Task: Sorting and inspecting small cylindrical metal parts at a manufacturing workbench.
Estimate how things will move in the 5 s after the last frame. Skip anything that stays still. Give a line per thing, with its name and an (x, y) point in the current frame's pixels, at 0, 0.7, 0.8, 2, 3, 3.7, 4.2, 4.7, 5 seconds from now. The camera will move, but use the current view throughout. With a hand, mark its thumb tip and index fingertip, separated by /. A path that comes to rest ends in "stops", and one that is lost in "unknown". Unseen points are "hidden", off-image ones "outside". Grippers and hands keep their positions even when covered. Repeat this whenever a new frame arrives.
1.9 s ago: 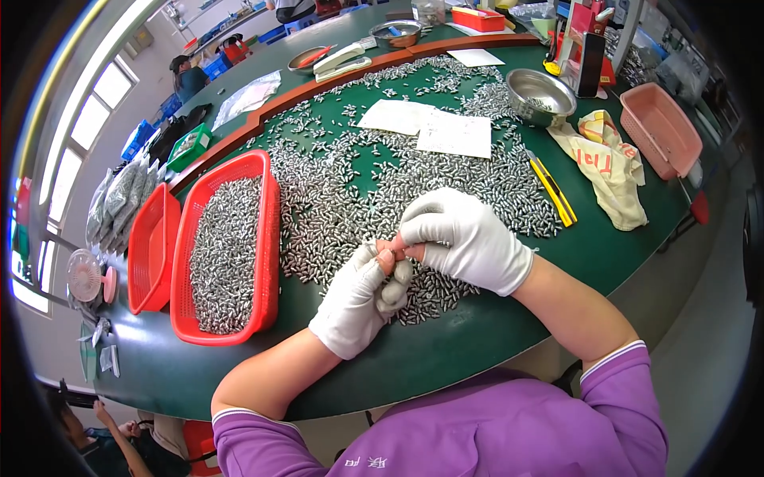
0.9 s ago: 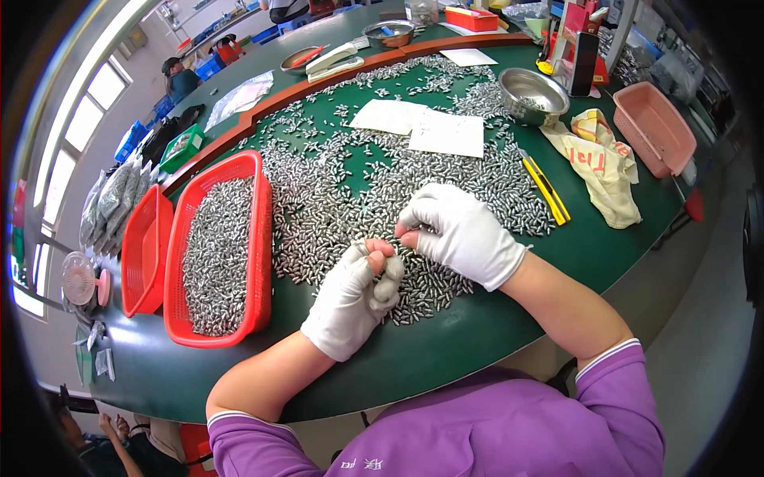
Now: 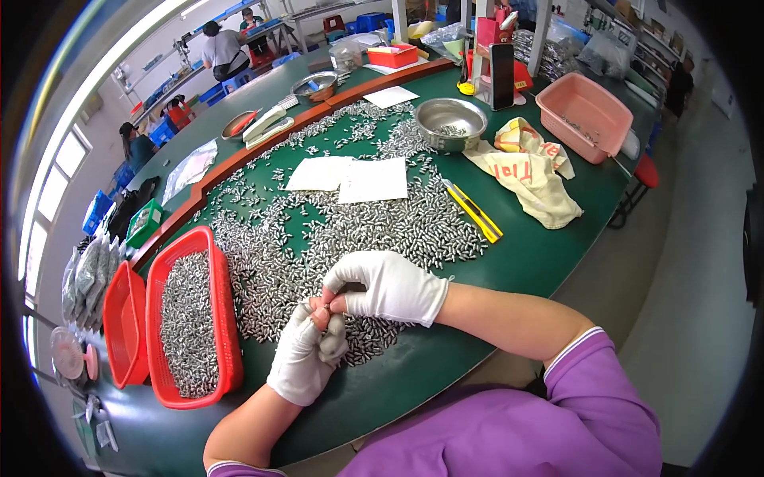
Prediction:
right hand: (336, 308)/(327, 296) (336, 310)/(330, 298) (334, 310)/(328, 297) (336, 312)/(325, 300) (334, 309)/(330, 297) (340, 304)/(330, 294) (337, 306)/(326, 294) (342, 309)/(335, 298) (342, 292)/(341, 284)

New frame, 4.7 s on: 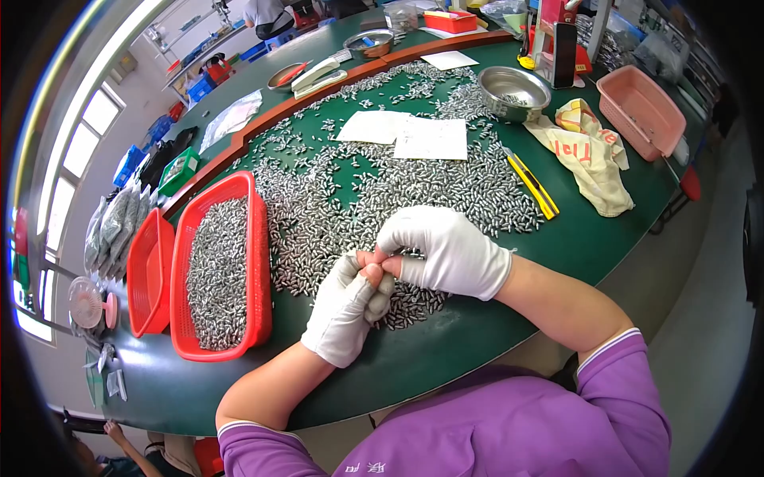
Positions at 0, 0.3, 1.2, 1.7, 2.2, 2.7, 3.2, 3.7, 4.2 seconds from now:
yellow utility knife: (531, 185) (531, 185) (531, 185) (531, 185) (531, 185) (531, 185) (529, 174) (581, 187) (525, 331)
left hand: (375, 261)/(377, 266) (374, 262)/(375, 266) (370, 258)/(374, 270) (372, 262)/(381, 267) (370, 258)/(376, 271) (389, 282)/(384, 286) (413, 332)/(407, 328) (402, 340)/(395, 336) (409, 340)/(404, 331)
right hand: (390, 267)/(385, 254) (393, 248)/(393, 240) (397, 232)/(395, 225) (391, 260)/(388, 249) (397, 237)/(395, 228) (547, 119)/(548, 93) (533, 187)/(538, 185) (581, 193)/(588, 178) (539, 347)/(532, 302)

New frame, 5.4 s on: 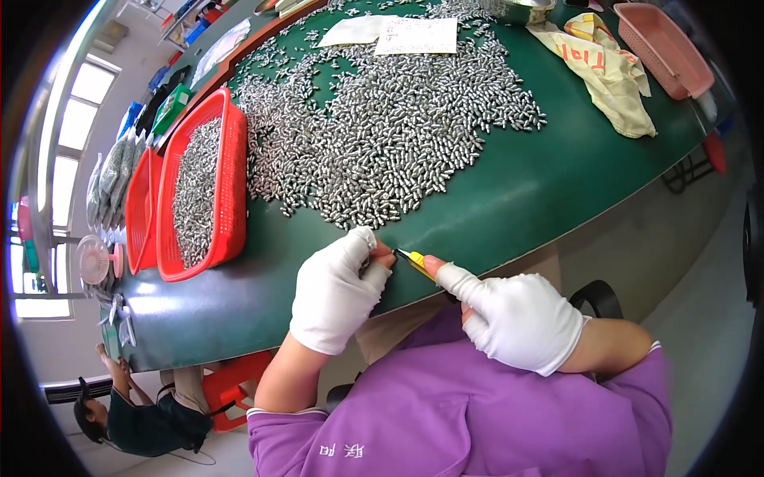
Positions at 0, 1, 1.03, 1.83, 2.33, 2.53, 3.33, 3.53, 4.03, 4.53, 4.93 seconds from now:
yellow utility knife: (430, 270) (587, 93) (585, 92) (587, 40) stops
pale yellow cloth with red lettering: (602, 70) (602, 70) (602, 70) (602, 70) (602, 70) (602, 70) (607, 93) (609, 66) (676, 188) (516, 213) (519, 213)
left hand: (379, 263)/(376, 258) (305, 140)/(307, 153) (299, 127)/(302, 145) (279, 154)/(285, 158) (278, 151)/(288, 158) (269, 151)/(281, 154) (258, 149)/(268, 149) (258, 149)/(267, 149) (253, 142)/(269, 142) (250, 146)/(259, 150) (221, 147)/(232, 148)
right hand: (474, 311)/(435, 258) (596, 119)/(587, 85) (593, 115)/(586, 86) (634, 177)/(636, 144) (698, 172)/(712, 158) (617, 81)/(624, 52) (591, 114)/(588, 85) (592, 64)/(593, 46) (617, 249)/(635, 226) (449, 267)/(434, 238) (471, 277)/(466, 260)

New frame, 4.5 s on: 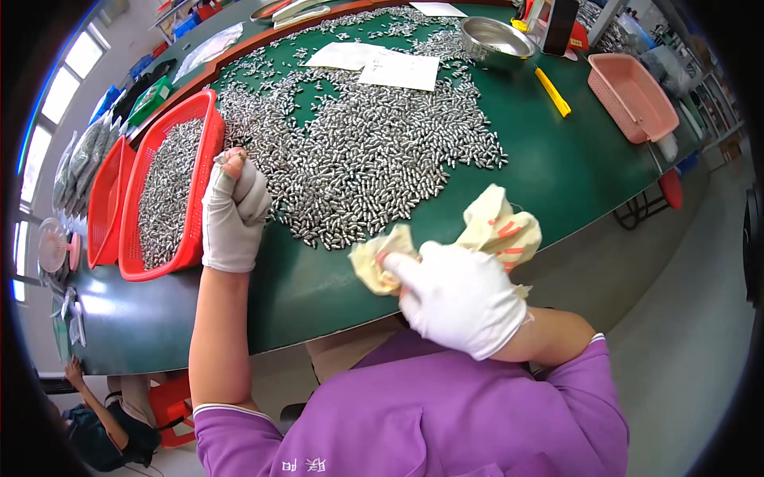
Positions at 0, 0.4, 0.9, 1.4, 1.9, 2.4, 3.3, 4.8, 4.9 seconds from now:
pale yellow cloth with red lettering: (472, 242) (470, 243) (390, 265) (445, 279) (549, 224) (589, 195) (610, 214) (597, 142) (597, 142)
left hand: (232, 154)/(239, 159) (205, 150)/(216, 153) (180, 149)/(188, 159) (186, 152)/(195, 154) (224, 166)/(233, 165) (224, 167)/(234, 167) (223, 171)/(235, 166) (316, 190)/(327, 195) (322, 194)/(327, 196)
right hand: (408, 289)/(395, 261) (429, 299)/(425, 282) (323, 289)/(312, 247) (388, 358)/(368, 351) (486, 258)/(476, 245) (581, 140)/(582, 139) (626, 162)/(625, 167) (335, 198)/(321, 181) (334, 200)/(321, 184)

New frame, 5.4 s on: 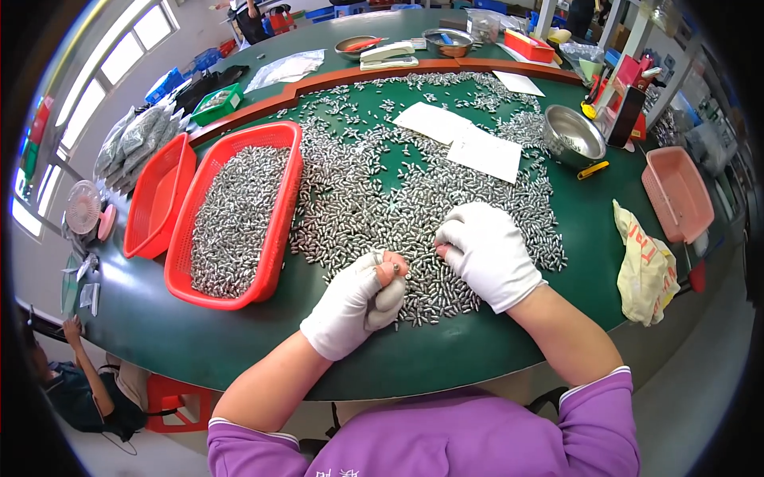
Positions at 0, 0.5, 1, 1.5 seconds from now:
left hand: (390, 260)/(403, 273) (382, 254)/(399, 268) (381, 264)/(388, 264) (381, 264)/(388, 258)

